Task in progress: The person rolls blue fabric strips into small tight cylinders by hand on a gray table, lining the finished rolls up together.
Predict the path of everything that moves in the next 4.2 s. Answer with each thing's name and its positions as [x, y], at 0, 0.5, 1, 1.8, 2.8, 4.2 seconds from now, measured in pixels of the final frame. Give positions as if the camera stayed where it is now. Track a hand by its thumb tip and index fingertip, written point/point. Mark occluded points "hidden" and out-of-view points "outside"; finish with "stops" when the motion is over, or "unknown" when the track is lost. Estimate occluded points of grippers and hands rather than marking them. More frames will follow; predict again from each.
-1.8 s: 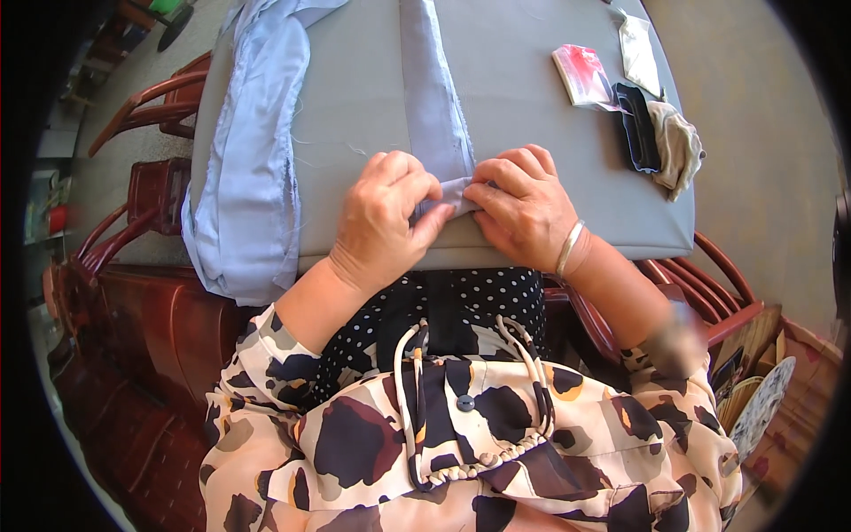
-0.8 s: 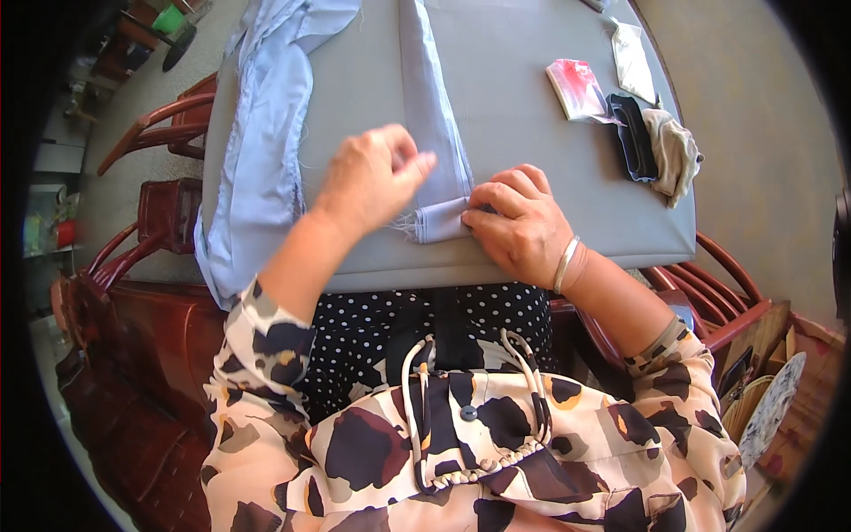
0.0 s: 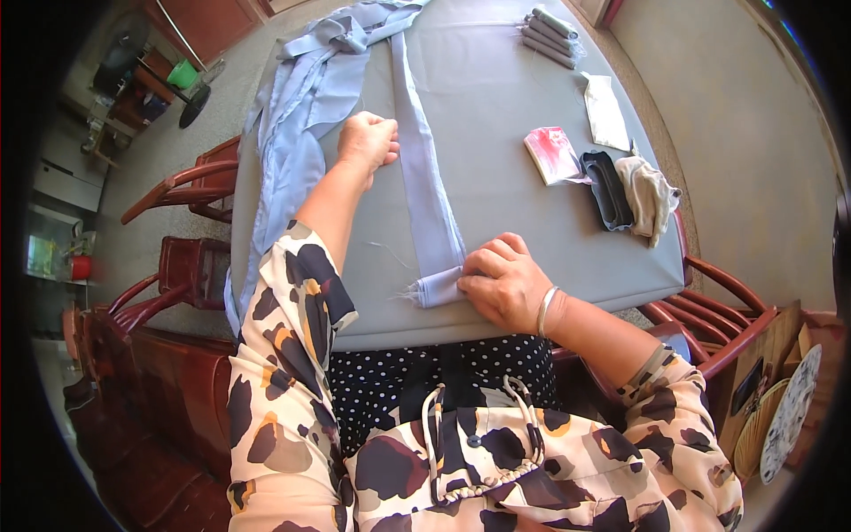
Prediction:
partly rolled blue fabric strip: [439, 286] [438, 290] [439, 289] [441, 286] [449, 270] [449, 269]
left hand: [396, 121]/[393, 128] [415, 96]/[404, 111] [389, 108]/[372, 96] [442, 163]/[404, 126] [459, 288]/[450, 233] [433, 274]/[423, 261]
right hand: [473, 292]/[468, 291] [471, 295]/[467, 294] [473, 295]/[470, 294] [476, 294]/[468, 289] [479, 293]/[471, 286] [481, 275]/[477, 247]

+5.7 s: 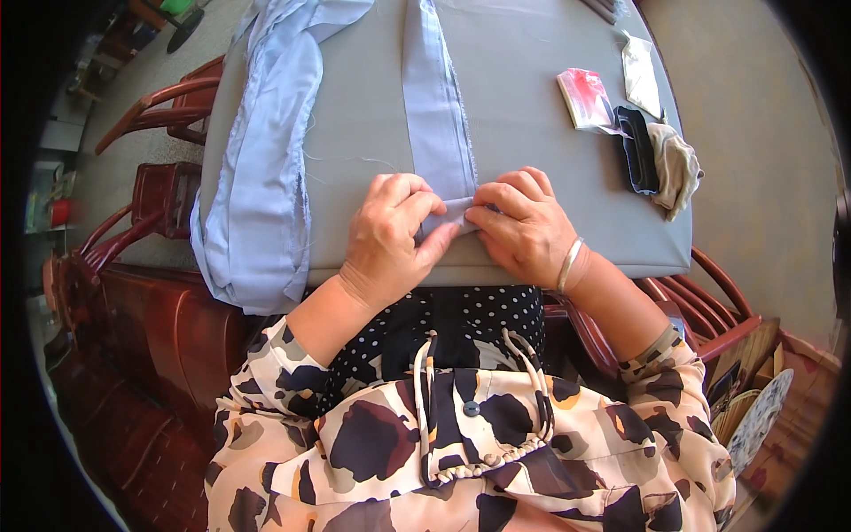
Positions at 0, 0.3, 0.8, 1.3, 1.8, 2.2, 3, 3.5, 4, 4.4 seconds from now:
partly rolled blue fabric strip: [453, 211] [463, 229] [457, 205] [467, 209] [465, 212] [454, 209] [464, 213] [459, 214] [450, 202] [442, 210]
left hand: [444, 228]/[436, 209] [443, 240]/[445, 223] [443, 205]/[426, 187] [449, 225]/[458, 204] [450, 223]/[453, 208] [438, 216]/[426, 194] [449, 218]/[436, 203] [448, 232]/[447, 211] [443, 207]/[432, 200] [422, 61]/[416, 64]
right hand: [488, 236]/[475, 217] [490, 241]/[481, 222] [499, 222]/[488, 187] [488, 221]/[478, 203] [489, 233]/[485, 206] [486, 233]/[476, 212] [494, 216]/[498, 198] [488, 231]/[478, 214] [485, 235]/[472, 210] [475, 230]/[466, 215]

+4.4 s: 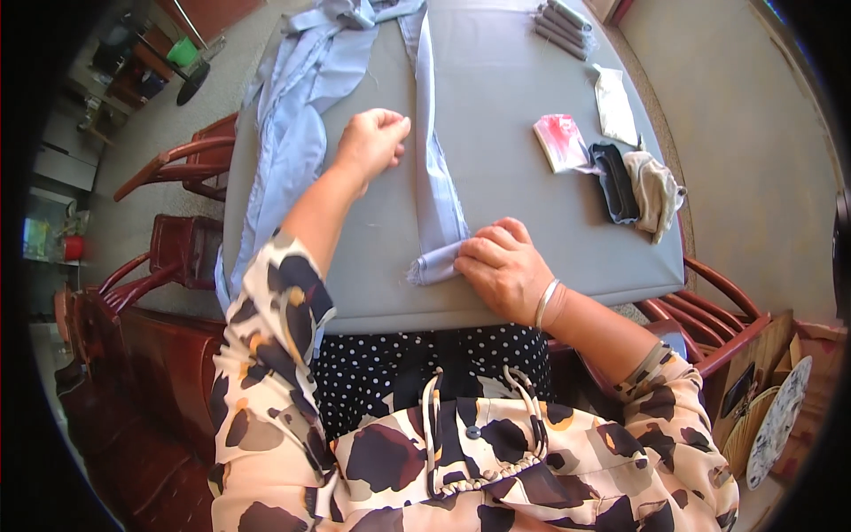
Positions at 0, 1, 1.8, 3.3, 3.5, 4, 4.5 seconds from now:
partly rolled blue fabric strip: [439, 262] [437, 267] [456, 277] [464, 263] [459, 257] [462, 254] [464, 263]
left hand: [411, 125]/[407, 127] [385, 84]/[374, 64] [442, 301]/[448, 283] [445, 271]/[447, 257] [443, 260]/[429, 250] [446, 274]/[448, 253] [448, 268]/[443, 255]
right hand: [470, 277]/[461, 264] [468, 281]/[459, 270] [483, 288]/[469, 280] [490, 272]/[479, 256] [492, 261]/[485, 244] [484, 265]/[474, 254] [488, 270]/[487, 251]

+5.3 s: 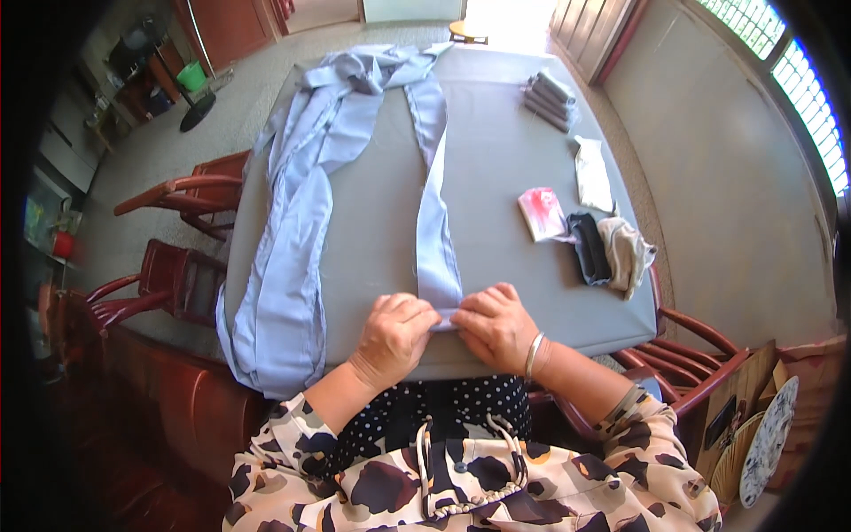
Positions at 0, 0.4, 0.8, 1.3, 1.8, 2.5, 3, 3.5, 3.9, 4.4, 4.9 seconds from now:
partly rolled blue fabric strip: [445, 318] [446, 315] [434, 303] [443, 325] [438, 310] [435, 343] [425, 346] [425, 347] [429, 352] [441, 323] [445, 331]
left hand: [428, 333]/[435, 316] [434, 326]/[435, 312] [432, 309]/[414, 295] [435, 341]/[438, 327] [426, 315]/[421, 303] [420, 217]/[403, 211] [430, 128]/[420, 126] [383, 132]/[389, 135] [409, 121]/[403, 110] [439, 318]/[442, 295] [428, 332]/[432, 323]
right hand: [464, 333]/[455, 321] [470, 328]/[458, 308] [460, 330]/[446, 310] [461, 340]/[449, 326] [467, 329]/[456, 302] [469, 345]/[459, 335] [460, 349]/[454, 342] [462, 349]/[460, 346] [462, 356]/[457, 349] [468, 350]/[463, 343] [466, 342]/[462, 325]

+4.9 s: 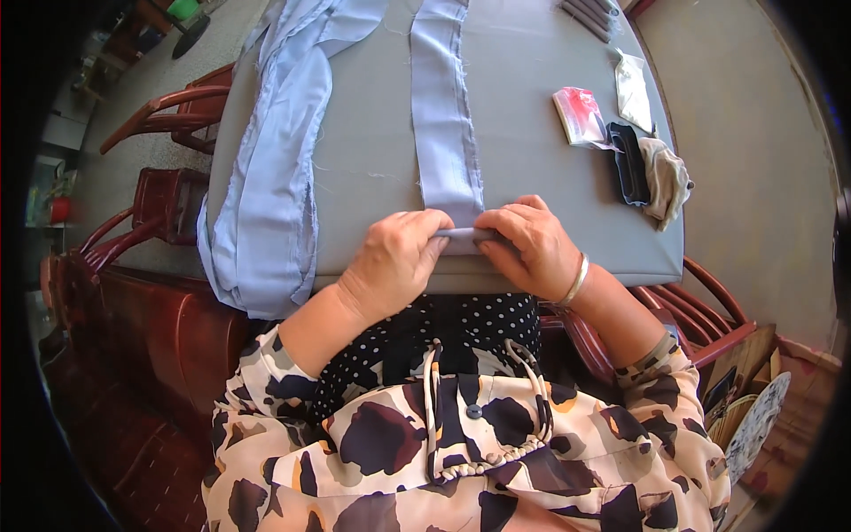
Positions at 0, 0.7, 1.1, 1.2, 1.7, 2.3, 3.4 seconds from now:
partly rolled blue fabric strip: [460, 238] [460, 231] [464, 233] [465, 225] [454, 220] [461, 217] [454, 220]
left hand: [440, 239]/[445, 228] [447, 256]/[448, 230] [442, 241]/[449, 224] [440, 232]/[444, 212] [443, 232]/[439, 210] [447, 225]/[441, 203] [440, 219]/[430, 203]
right hand: [484, 253]/[481, 232] [487, 252]/[475, 228] [485, 252]/[485, 233] [486, 243]/[493, 231] [484, 241]/[473, 221] [494, 227]/[487, 201] [494, 240]/[482, 210]

